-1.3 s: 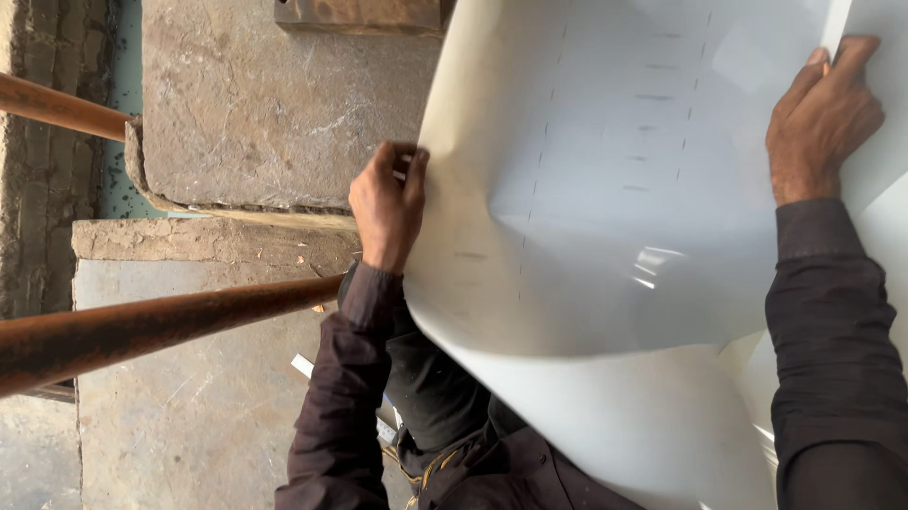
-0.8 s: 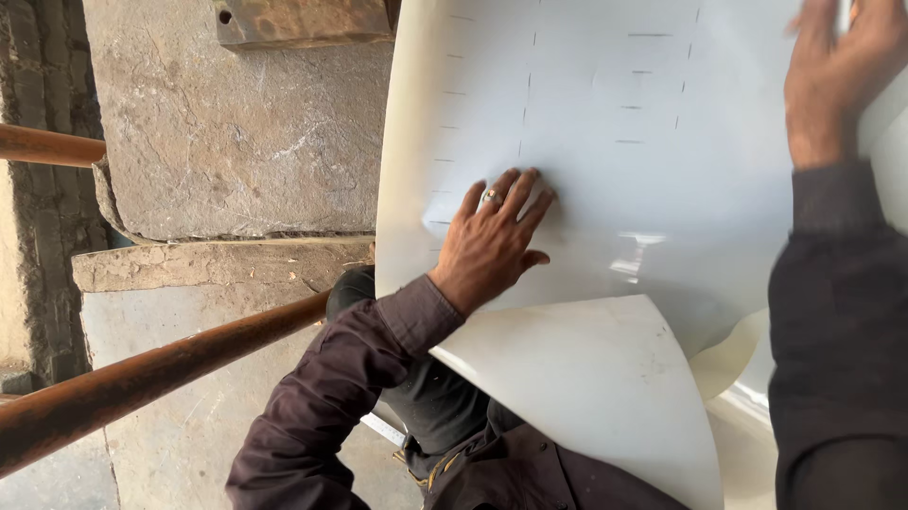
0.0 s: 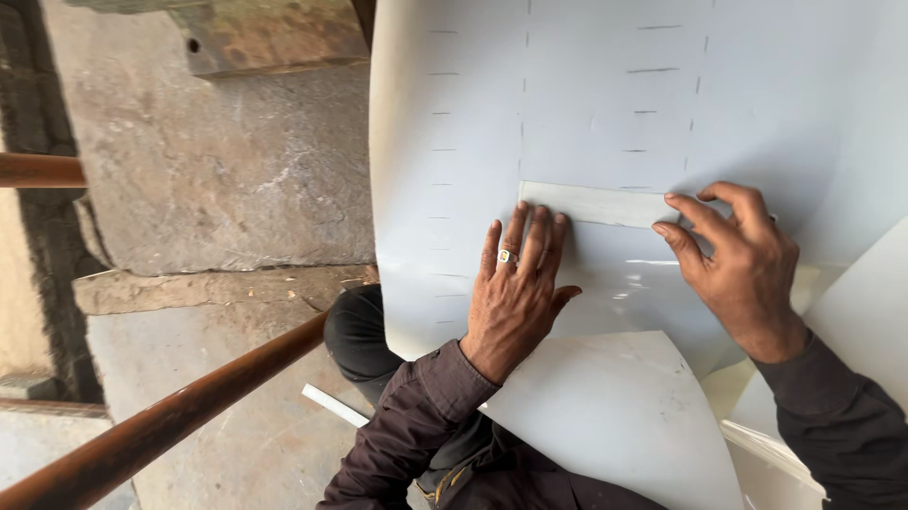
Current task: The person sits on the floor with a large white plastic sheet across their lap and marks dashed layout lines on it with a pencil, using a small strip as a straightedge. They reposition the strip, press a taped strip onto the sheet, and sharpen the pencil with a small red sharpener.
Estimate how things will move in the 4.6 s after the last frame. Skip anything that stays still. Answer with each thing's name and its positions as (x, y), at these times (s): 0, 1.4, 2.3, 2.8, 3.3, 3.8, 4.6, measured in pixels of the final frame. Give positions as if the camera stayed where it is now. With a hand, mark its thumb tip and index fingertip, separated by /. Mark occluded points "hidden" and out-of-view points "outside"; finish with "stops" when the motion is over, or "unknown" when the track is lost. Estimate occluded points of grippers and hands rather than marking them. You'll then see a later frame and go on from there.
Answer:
right hand: (651, 229)/(673, 194) (664, 238)/(674, 208) (668, 242)/(671, 208) (670, 236)/(672, 211) stops

